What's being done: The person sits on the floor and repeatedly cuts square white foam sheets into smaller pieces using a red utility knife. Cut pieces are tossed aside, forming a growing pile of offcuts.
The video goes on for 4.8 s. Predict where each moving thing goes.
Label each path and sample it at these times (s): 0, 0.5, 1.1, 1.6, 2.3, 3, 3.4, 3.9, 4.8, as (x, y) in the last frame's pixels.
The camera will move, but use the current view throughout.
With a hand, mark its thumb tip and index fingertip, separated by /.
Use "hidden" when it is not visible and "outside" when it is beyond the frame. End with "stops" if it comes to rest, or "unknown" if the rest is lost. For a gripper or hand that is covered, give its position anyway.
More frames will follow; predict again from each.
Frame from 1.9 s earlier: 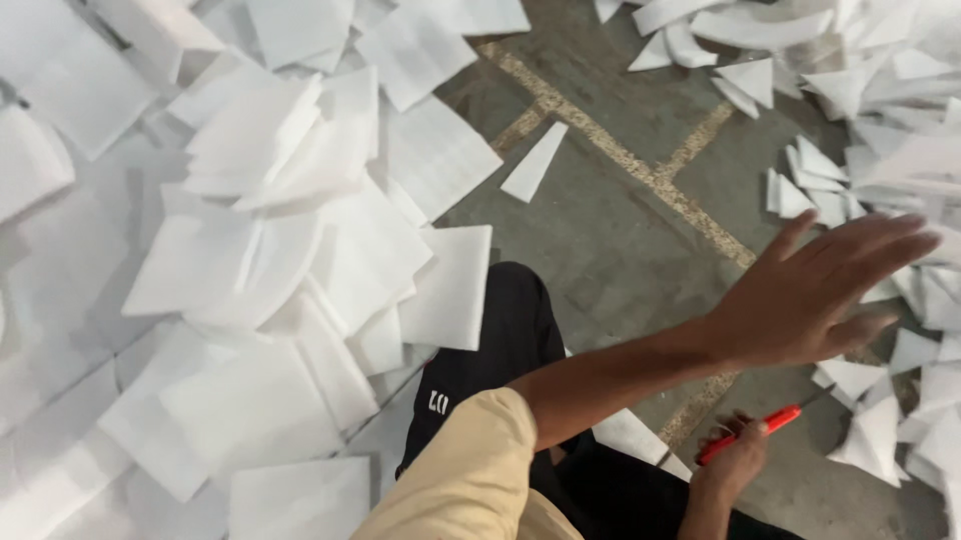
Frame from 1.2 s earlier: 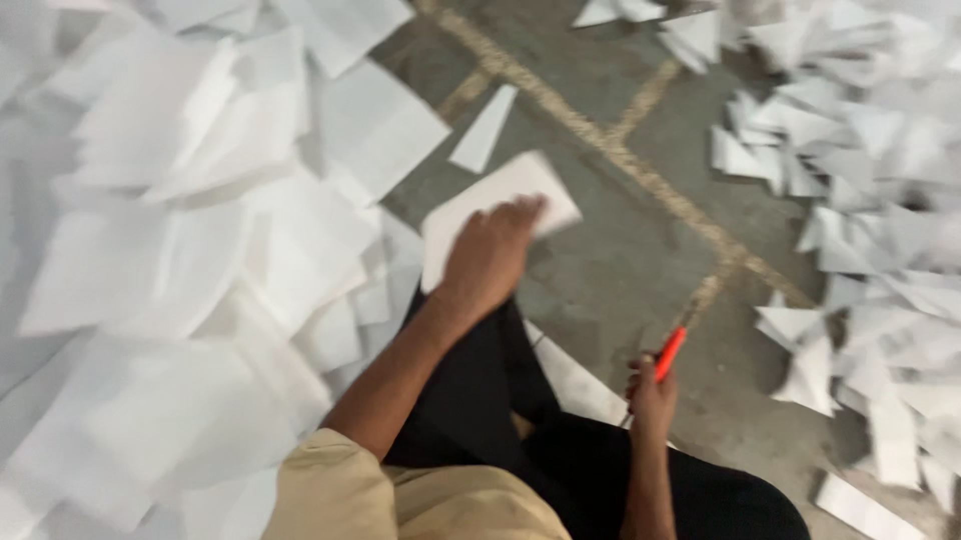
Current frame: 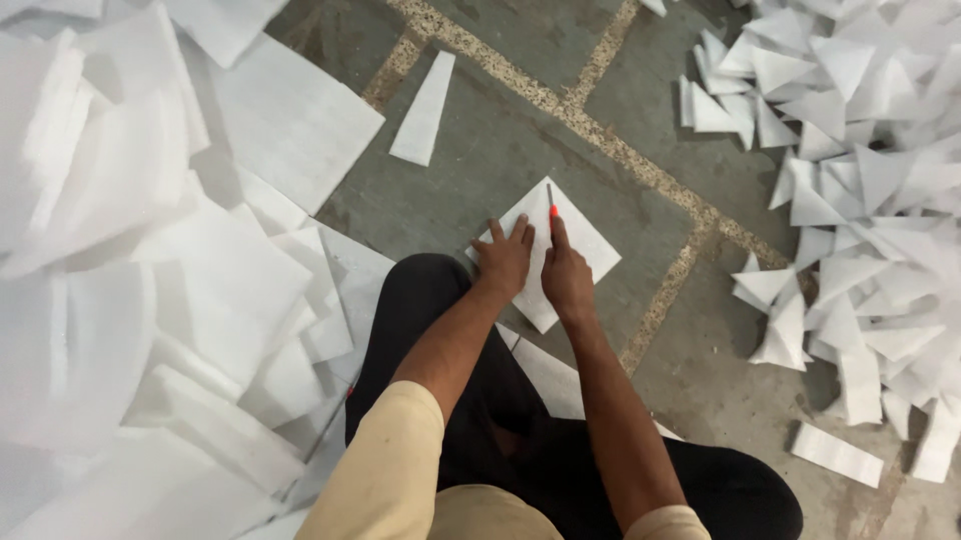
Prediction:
red utility knife: (554, 214) (555, 216) (560, 354) (562, 221) (554, 331) (561, 242) (560, 248) (557, 364) (563, 231)
left hand: (520, 260)/(529, 225) (526, 256)/(533, 224) (526, 273)/(527, 255) (524, 264)/(533, 230) (526, 272)/(535, 232) (533, 290)/(531, 234) (533, 289)/(531, 233) (530, 275)/(525, 262) (532, 273)/(540, 241)
right hand: (550, 252)/(558, 214) (557, 252)/(561, 220) (559, 394)/(568, 354) (558, 254)/(567, 220) (557, 366)/(560, 330) (558, 275)/(568, 242) (560, 278)/(565, 250) (557, 401)/(567, 362) (561, 264)/(569, 232)

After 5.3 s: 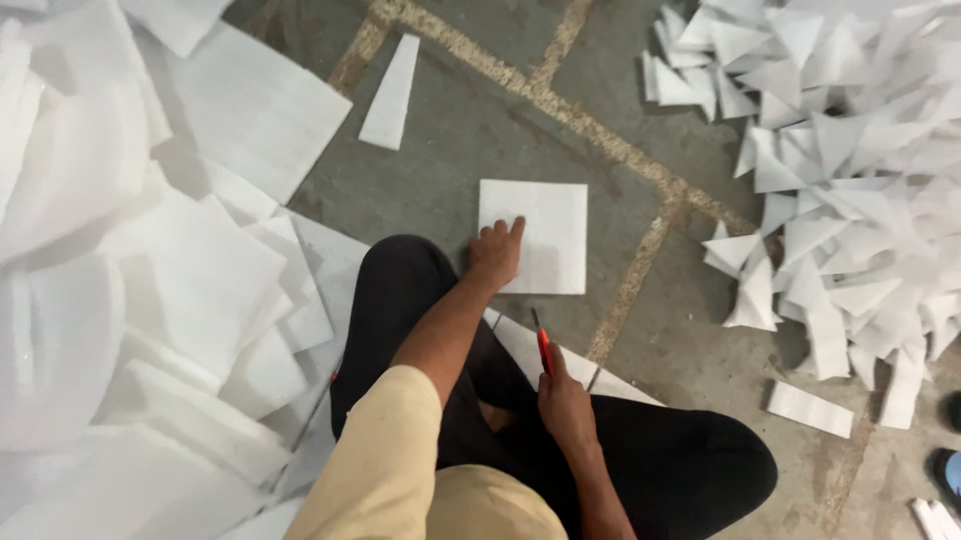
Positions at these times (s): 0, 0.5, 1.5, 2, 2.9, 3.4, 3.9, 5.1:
red utility knife: (544, 343) (598, 289) (558, 306) (538, 358) (573, 383) (673, 385) (638, 352) (579, 322)
square white foam sheet: (533, 237) (541, 275) (516, 310) (505, 373) (518, 404) (837, 319) hidden hidden
square white foam sheet: (195, 283) (195, 283) (195, 283) (195, 283) (195, 283) (195, 283) (195, 283) (521, 251)
left hand: (513, 263)/(521, 225) (510, 261)/(495, 227) (514, 282)/(514, 261) (505, 374)/(515, 335) (508, 400)/(511, 339) (766, 355)/(811, 280) (356, 278)/(302, 217) (491, 284)/(496, 230)
right hand: (549, 376)/(560, 341) (577, 303)/(580, 304) (530, 321)/(527, 317) (511, 379)/(542, 344) (556, 401)/(579, 378) (647, 377)/(655, 368) (610, 358)/(624, 340) (573, 357)/(589, 323)

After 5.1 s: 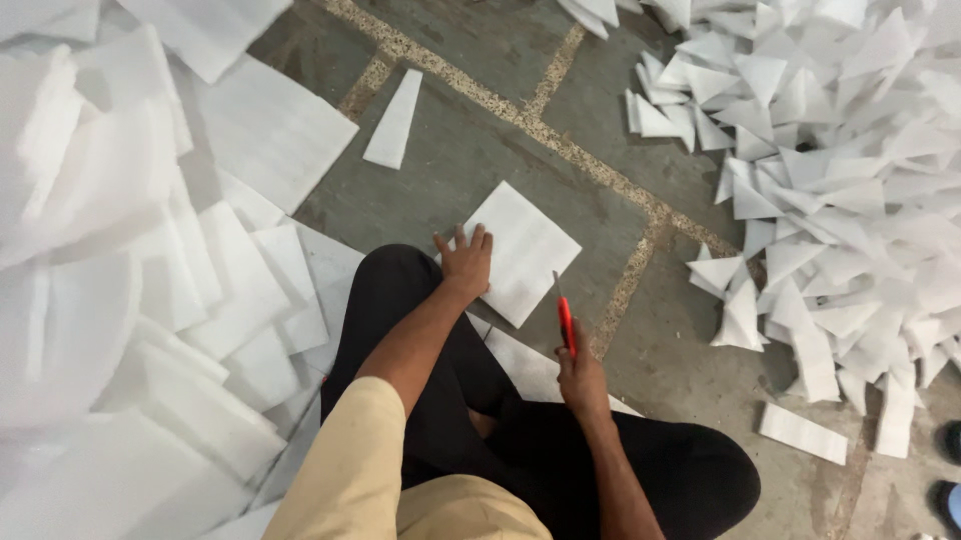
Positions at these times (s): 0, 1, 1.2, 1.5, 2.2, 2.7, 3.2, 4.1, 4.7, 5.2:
red utility knife: (566, 318) (520, 189) (519, 188) (531, 265) (532, 278) (518, 188) (535, 340) (525, 214) (533, 317) (526, 211)
square white foam sheet: (510, 253) (520, 243) (520, 244) (522, 241) (521, 238) (519, 240) (524, 242) (523, 239) (513, 228) (521, 234)
left hand: (483, 286)/(487, 235) (499, 245)/(501, 219) (500, 248)/(502, 219) (501, 249)/(504, 218) (496, 267)/(499, 224) (498, 254)/(499, 219) (502, 272)/(504, 223) (509, 277)/(502, 224) (500, 255)/(499, 245) (502, 249)/(507, 220)
right hand: (561, 351)/(576, 319) (521, 217)/(524, 189) (521, 216)/(522, 189) (534, 289)/(534, 263) (534, 310)/(540, 280) (522, 213)/(524, 187) (542, 368)/(542, 335) (525, 244)/(529, 218) (535, 348)/(543, 317) (526, 242)/(531, 214)

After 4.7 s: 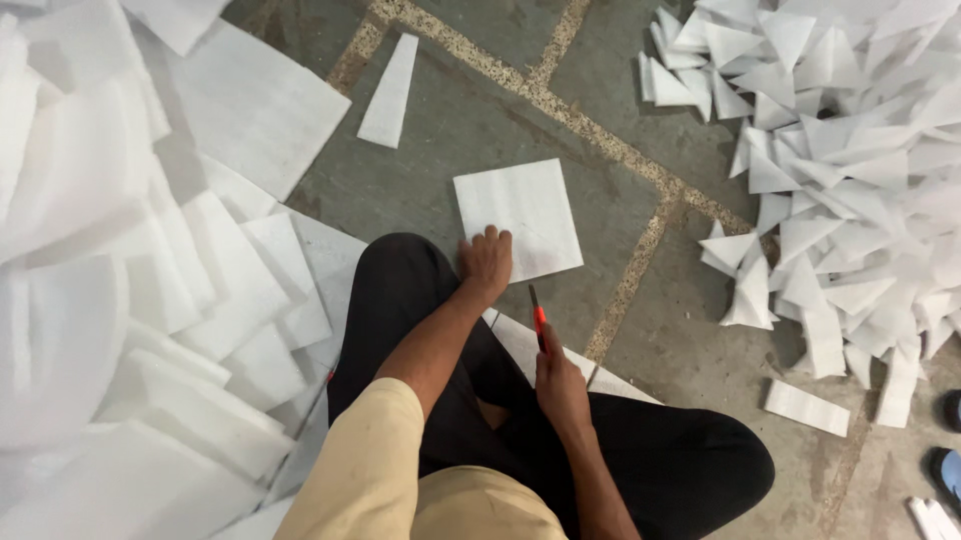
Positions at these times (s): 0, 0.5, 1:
red utility knife: (539, 321) (533, 207) (539, 313)
left hand: (503, 250)/(503, 238) (506, 244)/(512, 214) (507, 258)/(514, 212)
right hand: (541, 354)/(549, 321) (532, 240)/(539, 210) (543, 340)/(547, 307)

